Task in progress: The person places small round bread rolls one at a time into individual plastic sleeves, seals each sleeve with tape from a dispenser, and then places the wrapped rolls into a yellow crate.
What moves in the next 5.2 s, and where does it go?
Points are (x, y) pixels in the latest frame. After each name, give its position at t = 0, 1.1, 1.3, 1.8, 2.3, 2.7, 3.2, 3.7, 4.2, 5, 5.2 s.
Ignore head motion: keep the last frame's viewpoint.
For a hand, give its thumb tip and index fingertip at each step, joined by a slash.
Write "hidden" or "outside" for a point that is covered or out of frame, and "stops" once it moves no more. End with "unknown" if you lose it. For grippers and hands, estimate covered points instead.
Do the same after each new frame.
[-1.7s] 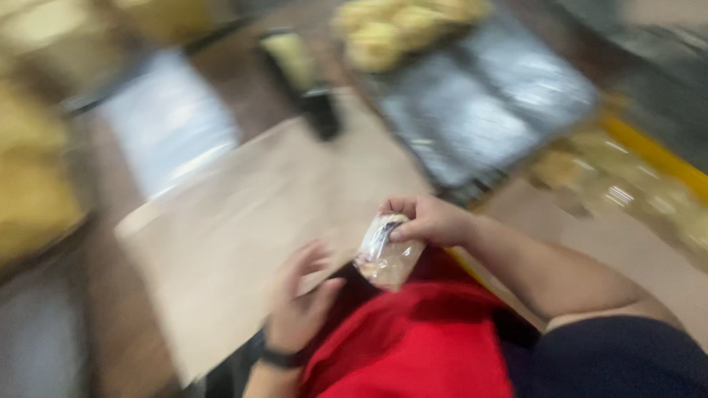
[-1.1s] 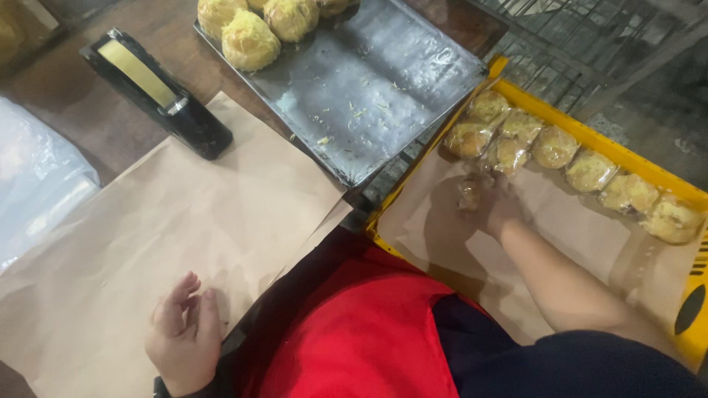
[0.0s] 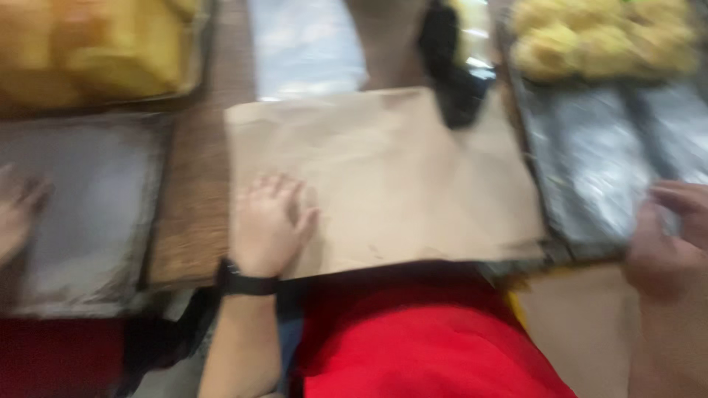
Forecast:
round yellow bread roll: (547, 53) (547, 53) (547, 53) (547, 53) (547, 53) (547, 53) (547, 53) (547, 53) (415, 149) (365, 244) (365, 244)
clear printed plastic sleeve: hidden hidden hidden hidden (319, 64) (349, 138) (358, 183) (369, 196) (376, 213) (397, 211) (391, 204)
left hand: (309, 209)/(295, 181) (307, 219)/(292, 191) (307, 219)/(292, 191) (308, 222)/(293, 194) (308, 219)/(294, 193) (318, 229)/(296, 195) (373, 267)/(382, 251) (380, 278)/(388, 267) (395, 309)/(397, 299) (365, 185)/(361, 190) (360, 184)/(356, 192)
right hand: (640, 207)/(642, 199) (333, 94)/(342, 90) (327, 84)/(339, 86) (333, 99)/(334, 97) (328, 64)/(333, 65) (388, 171)/(393, 175) (570, 83)/(560, 95) (573, 42)/(563, 40) (437, 153)/(452, 107) (443, 158)/(415, 179) (418, 177)/(417, 179)

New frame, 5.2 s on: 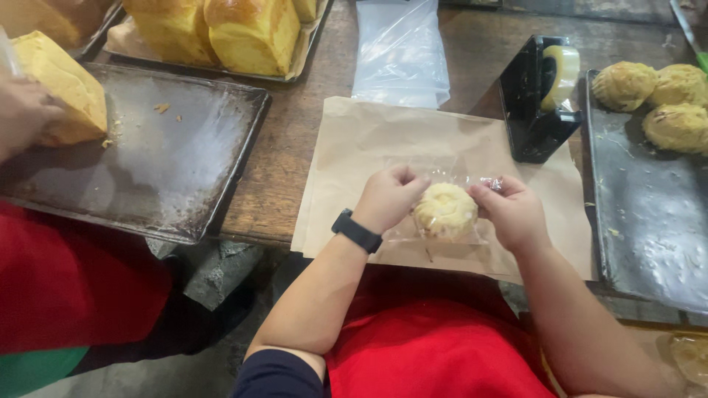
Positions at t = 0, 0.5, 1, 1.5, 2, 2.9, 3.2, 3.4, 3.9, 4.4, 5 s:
round yellow bread roll: (446, 211) (446, 211) (440, 221) (449, 230) (464, 205) (432, 207) (432, 205) (431, 203) (432, 205) (447, 207) (458, 214)
clear printed plastic sleeve: (448, 206) (437, 214) (433, 212) (439, 221) (453, 196) (434, 212) (436, 210) (435, 210) (432, 211) (444, 206) (455, 215)
left hand: (427, 180)/(420, 188) (407, 192)/(386, 161) (448, 268)/(446, 214) (455, 264)/(455, 211) (462, 211)/(456, 179) (416, 238)/(421, 222) (417, 237)/(422, 222) (418, 239)/(424, 223) (417, 237)/(421, 224) (429, 209)/(423, 190) (449, 239)/(452, 219)
right hand: (478, 187)/(475, 190) (463, 198)/(467, 192) (443, 176)/(443, 156) (441, 183)/(442, 169) (467, 161)/(466, 157) (566, 129)/(571, 125) (577, 102)/(571, 104) (585, 123)/(585, 120) (434, 214)/(448, 215) (458, 233)/(457, 213) (466, 237)/(464, 214)

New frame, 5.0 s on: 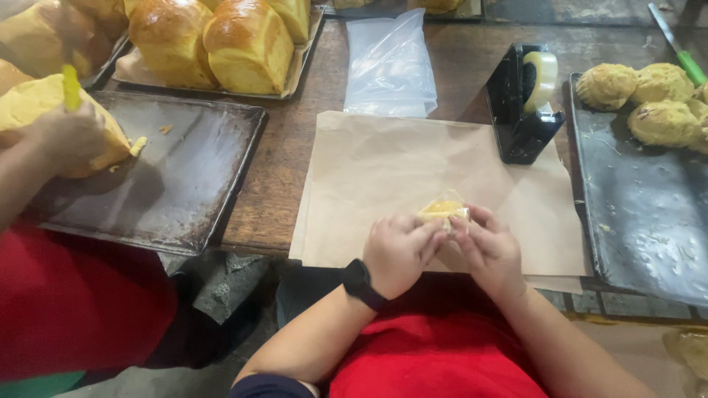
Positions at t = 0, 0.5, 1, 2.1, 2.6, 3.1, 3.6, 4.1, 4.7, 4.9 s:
round yellow bread roll: (445, 214) (442, 220) (453, 218) (448, 209) (453, 211) (442, 219) (446, 224) (448, 218) (452, 229) (457, 221)
left hand: (440, 240)/(441, 220) (445, 228)/(444, 196) (448, 244)/(453, 226) (442, 229)/(437, 217) (425, 222)/(414, 181) (438, 240)/(421, 184) (438, 243)/(435, 197) (440, 244)/(437, 217) (441, 224)/(447, 221) (440, 251)/(448, 231)
right hand: (459, 237)/(455, 215) (461, 231)/(455, 221) (562, 136)/(560, 123) (459, 225)/(472, 240) (453, 229)/(467, 192) (488, 212)/(486, 205) (490, 202)/(489, 195) (456, 240)/(462, 210) (467, 226)/(463, 221) (493, 202)/(481, 200)

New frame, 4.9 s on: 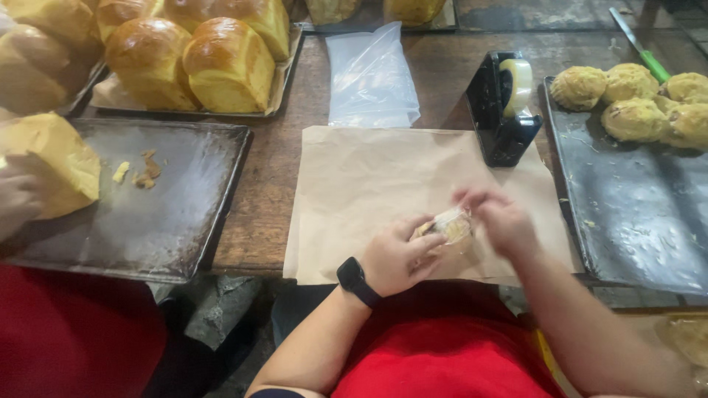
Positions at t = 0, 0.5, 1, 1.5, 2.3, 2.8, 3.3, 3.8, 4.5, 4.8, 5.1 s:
round yellow bread roll: (448, 229) (449, 231) (447, 235) (439, 231) (441, 229) (478, 255) (527, 324) outside hidden hidden hidden
clear printed plastic sleeve: (449, 227) (450, 231) (447, 235) (441, 230) (442, 227) (478, 255) (529, 323) outside hidden hidden hidden
left hand: (435, 260)/(441, 240) (437, 256)/(444, 242) (431, 252)/(442, 242) (434, 255)/(436, 241) (433, 252)/(428, 241) (478, 256)/(474, 237) (517, 301)/(521, 291) (435, 243)/(435, 225) (342, 229)/(334, 213) (345, 230)/(339, 210) (346, 229)/(338, 207)
right hand: (481, 208)/(470, 206) (471, 236)/(453, 213) (475, 235)/(468, 231) (532, 105)/(523, 110) (452, 240)/(464, 242) (476, 245)/(467, 231) (542, 316)/(530, 294) outside (453, 171)/(445, 164) (371, 129)/(370, 127) (373, 120)/(369, 119)

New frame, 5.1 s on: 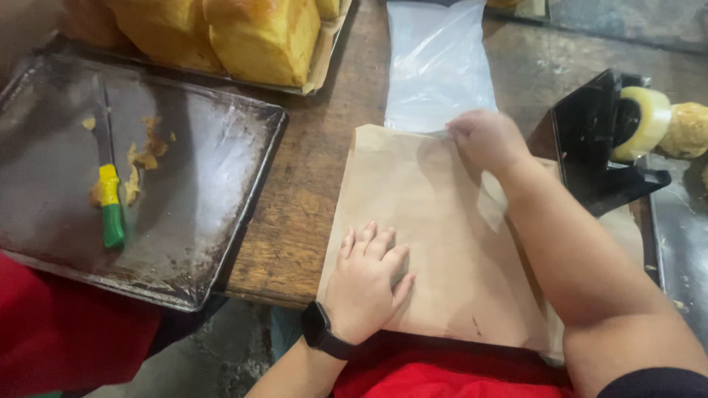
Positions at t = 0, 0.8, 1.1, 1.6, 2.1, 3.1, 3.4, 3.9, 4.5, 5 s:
round yellow bread roll: outside outside outside outside outside (506, 295) (492, 288) (505, 324) (489, 302) (502, 306)
clear printed plastic sleeve: hidden (468, 215) (493, 263) (450, 243) (472, 259) (492, 287) (479, 266) (476, 278) (477, 268) (502, 298)
left hand: (410, 277)/(403, 247) (423, 289)/(411, 232) (480, 343)/(493, 328) (445, 334)/(456, 322) (448, 353)/(471, 337) (500, 282)/(488, 276) (479, 267)/(463, 264) (473, 291)/(474, 261) (474, 286)/(473, 263) (483, 277)/(502, 248)
right hand: (453, 129)/(447, 126) (511, 277)/(512, 277) (587, 324)/(581, 309) outside outside (536, 267)/(511, 237) (515, 256)/(515, 249) (482, 247)/(481, 227) (474, 214)/(477, 208) (523, 298)/(514, 289)

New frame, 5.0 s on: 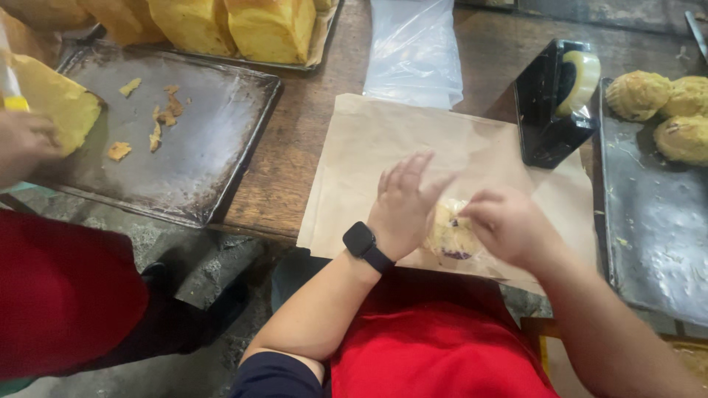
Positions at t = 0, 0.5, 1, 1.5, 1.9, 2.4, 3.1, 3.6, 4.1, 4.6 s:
round yellow bread roll: (452, 231) (449, 233) (449, 227) (444, 228) (440, 225) (449, 221) (463, 224) (468, 224) (473, 221) (462, 216)
clear printed plastic sleeve: (452, 224) (449, 236) (449, 229) (445, 231) (442, 229) (451, 229) (464, 229) (470, 226) (477, 222) (463, 216)
left hand: (430, 201)/(441, 171) (426, 246)/(441, 233) (420, 251)/(439, 230) (424, 247)/(442, 229) (433, 213)/(421, 194) (442, 248)/(452, 221) (445, 240)/(458, 225) (460, 251)/(464, 228) (469, 252)/(474, 228) (450, 235)/(441, 215)
right hand: (469, 223)/(461, 215) (509, 197)/(522, 180) (603, 122)/(604, 125) (456, 227)/(476, 239) (467, 242)/(462, 232) (467, 247)/(464, 226) (487, 218)/(482, 217) (589, 110)/(581, 112) (500, 218)/(501, 234) (466, 239)/(486, 208)

